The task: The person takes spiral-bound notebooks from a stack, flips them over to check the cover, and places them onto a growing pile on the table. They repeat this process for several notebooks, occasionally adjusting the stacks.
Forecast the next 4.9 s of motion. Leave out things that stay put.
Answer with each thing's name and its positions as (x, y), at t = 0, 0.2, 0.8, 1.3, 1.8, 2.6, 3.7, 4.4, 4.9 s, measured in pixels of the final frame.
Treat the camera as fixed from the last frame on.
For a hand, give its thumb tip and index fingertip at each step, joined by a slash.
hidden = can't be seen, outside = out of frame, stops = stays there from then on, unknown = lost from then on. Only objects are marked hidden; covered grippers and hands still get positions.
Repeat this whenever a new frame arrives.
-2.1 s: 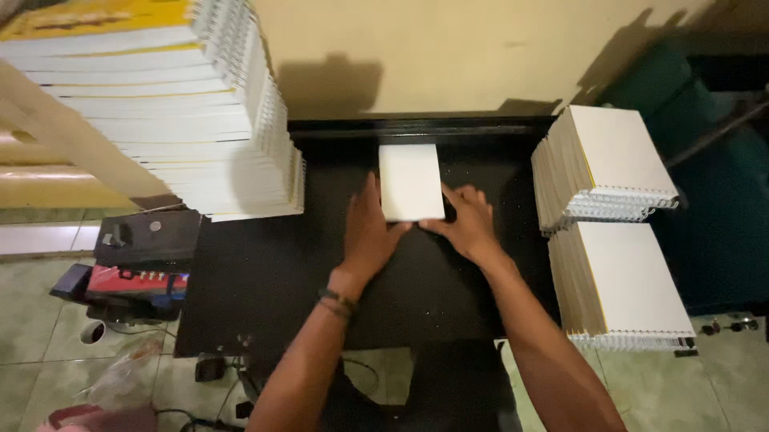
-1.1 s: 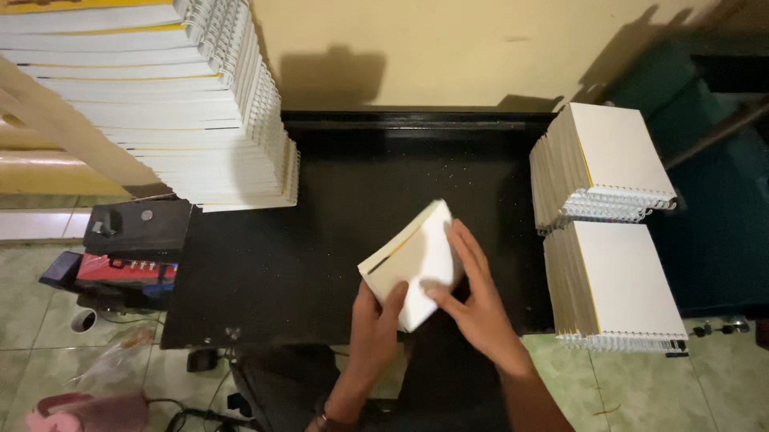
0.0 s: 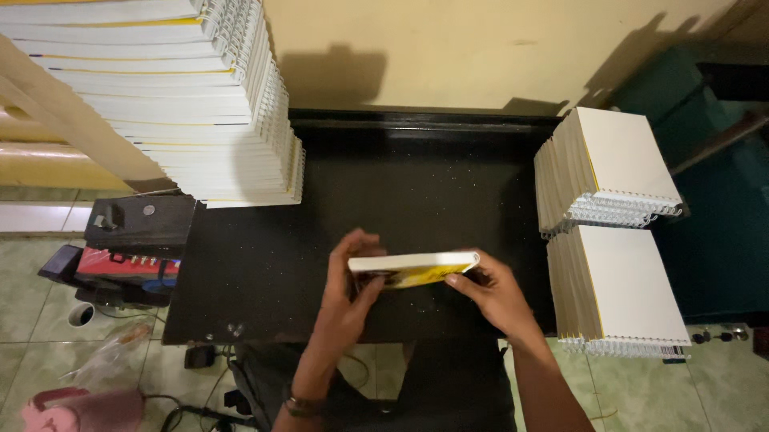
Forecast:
spiral notebook with yellow cover: (413, 268) (420, 270) (335, 252) (244, 237) stops
spiral notebook with yellow cover: (631, 284) (631, 284) (631, 284) (631, 284) (631, 284) (631, 284) (650, 285) (424, 265) (424, 263)
left hand: (379, 286)/(359, 242) (382, 288)/(378, 277) (294, 279)/(281, 251) (232, 286)/(173, 244) (230, 278)/(184, 245) (240, 283)/(196, 249) (439, 316)/(450, 297) (415, 275)/(405, 239) (429, 275)/(426, 234)
right hand: (450, 287)/(446, 266) (452, 285)/(452, 269) (375, 271)/(387, 244) (277, 276)/(302, 224) (277, 270)/(297, 227) (410, 338)/(407, 309) (722, 303)/(723, 285) (454, 279)/(436, 245) (457, 275)/(448, 251)

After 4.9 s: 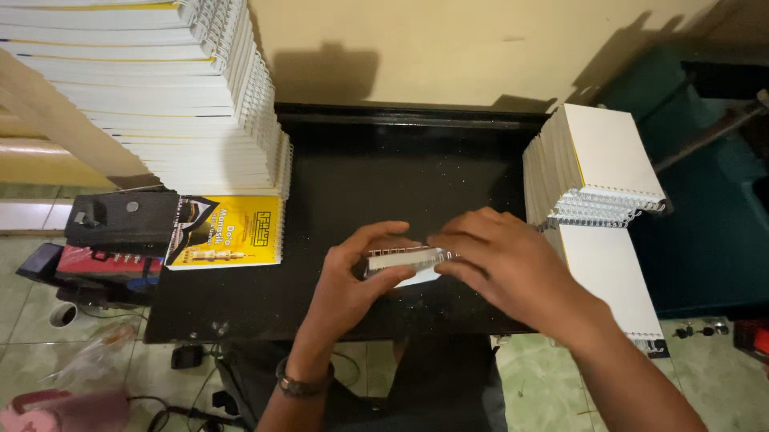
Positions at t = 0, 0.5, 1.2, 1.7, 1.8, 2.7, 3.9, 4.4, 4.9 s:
spiral notebook with yellow cover: (408, 263) (415, 263) (420, 250) (410, 254) (410, 255) (414, 166) stops
left hand: (413, 275)/(410, 233) (409, 271)/(402, 225) (403, 264)/(387, 233) (412, 309)/(378, 259) (407, 314)/(375, 259) (413, 210)/(389, 167) stops
right hand: (441, 274)/(432, 250) (441, 276)/(433, 249) (435, 209)/(438, 199) (434, 281)/(449, 262) (420, 303)/(448, 262) (422, 214)/(447, 176) stops

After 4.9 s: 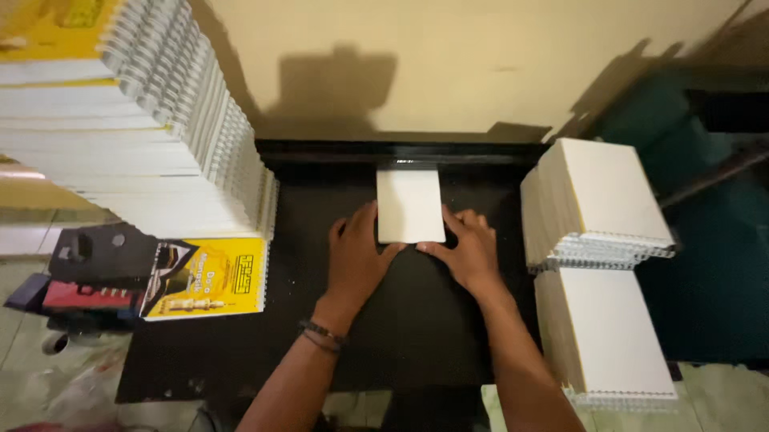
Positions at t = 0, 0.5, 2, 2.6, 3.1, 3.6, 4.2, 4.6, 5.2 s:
spiral notebook with yellow cover: (410, 205) (411, 203) (408, 238) (410, 250) (409, 238) (416, 217) (373, 215) (414, 230) (407, 234)
left hand: (405, 248)/(377, 206) (407, 248)/(378, 207) (383, 237)/(364, 218) (389, 248)/(390, 237) (393, 251)/(365, 207) (402, 251)/(396, 217) (364, 230)/(352, 209) (382, 246)/(371, 207) (383, 250)/(371, 224)
right hand: (422, 251)/(444, 212) (422, 253)/(443, 212) (442, 232)/(448, 229) (435, 268)/(440, 238) (426, 263)/(420, 244) (417, 261)/(452, 205) (499, 224)/(505, 217) (442, 247)/(445, 227) (436, 251)/(437, 225)

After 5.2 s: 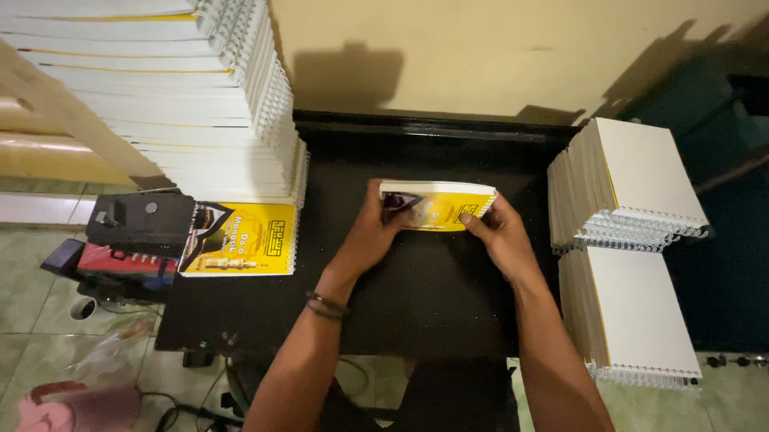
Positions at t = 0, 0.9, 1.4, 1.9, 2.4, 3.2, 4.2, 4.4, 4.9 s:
spiral notebook with yellow cover: (435, 206) (236, 236) (232, 237) (232, 235) (235, 237) (235, 236) (242, 239) stops
left hand: (411, 220)/(401, 194) (197, 251)/(174, 233) (189, 255)/(172, 244) (192, 254)/(178, 244) (196, 253)/(180, 245) (189, 258)/(178, 247) (163, 273)/(152, 259) (285, 286)/(289, 276) (386, 302)/(392, 280)
right hand: (462, 225)/(464, 200) (277, 255)/(295, 235) (277, 261)/(293, 236) (271, 263)/(295, 236) (274, 265)/(291, 237) (282, 261)/(294, 234) (432, 353)/(423, 327) (611, 392)/(609, 376) (670, 401)/(672, 379)

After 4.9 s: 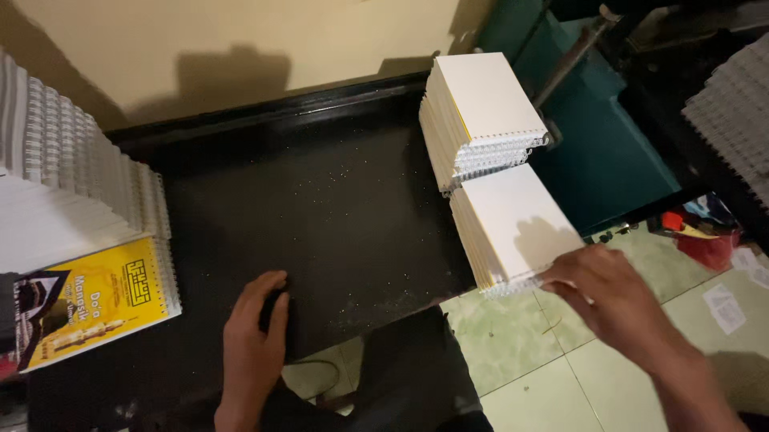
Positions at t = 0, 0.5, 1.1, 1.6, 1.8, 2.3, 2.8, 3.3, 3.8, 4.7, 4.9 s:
spiral notebook with white back: (523, 222) (533, 212) (308, 278) (330, 276) (329, 275) (334, 281) (348, 280) (347, 285) (347, 282) (345, 276) (339, 267)
left hand: (284, 305)/(286, 280) (303, 297)/(307, 273) (320, 291)/(313, 261) (328, 282)/(323, 256) (334, 291)/(326, 263) (347, 301)/(341, 264) (347, 296)/(349, 262) (349, 303)/(351, 271) (347, 300)/(344, 272) (352, 296)/(354, 267) (342, 286)/(322, 245)
right hand: (553, 296)/(548, 278) (576, 246)/(578, 237) (341, 289)/(324, 280) (359, 264)/(328, 250) (353, 279)/(330, 257) (369, 274)/(351, 262) (447, 300)/(456, 280) (513, 270)/(504, 270) (490, 279)/(488, 254) (373, 292)/(353, 259) (357, 270)/(343, 244)

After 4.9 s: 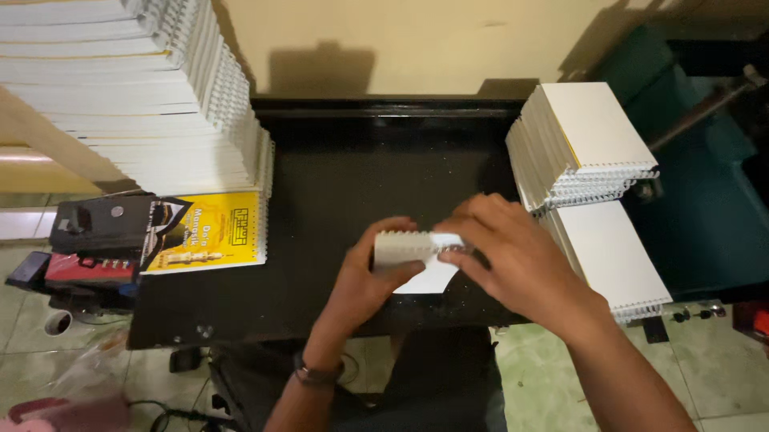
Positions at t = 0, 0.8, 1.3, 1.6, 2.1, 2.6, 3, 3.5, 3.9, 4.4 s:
spiral notebook with white back: (418, 258) (403, 231) (408, 185) (406, 159) (403, 157) (405, 158) stops
left hand: (420, 274)/(409, 233) (405, 288)/(367, 242) (402, 238)/(377, 188) (407, 203)/(371, 156) (406, 201)/(372, 151) (407, 199)/(375, 154) (405, 200)/(375, 157) stops
right hand: (444, 261)/(437, 235) (426, 264)/(440, 246) (413, 243)/(441, 195) (413, 207)/(439, 168) (413, 205)/(437, 164) (417, 205)/(437, 163) (416, 204)/(437, 165) stops

